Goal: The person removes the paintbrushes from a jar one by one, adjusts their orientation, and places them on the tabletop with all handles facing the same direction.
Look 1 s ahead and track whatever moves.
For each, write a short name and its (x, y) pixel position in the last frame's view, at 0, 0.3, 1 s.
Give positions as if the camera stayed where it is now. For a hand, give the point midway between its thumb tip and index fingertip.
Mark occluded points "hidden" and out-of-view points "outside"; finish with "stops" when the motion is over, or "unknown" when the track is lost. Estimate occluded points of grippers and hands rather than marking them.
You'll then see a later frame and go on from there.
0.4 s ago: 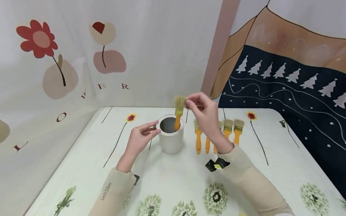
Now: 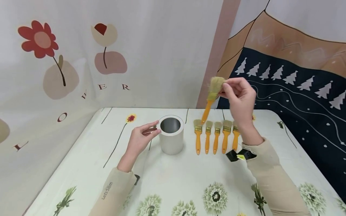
orange-handled paintbrush: (211, 99) (236, 106) (248, 130)
right hand: (220, 83) (243, 91) (251, 114)

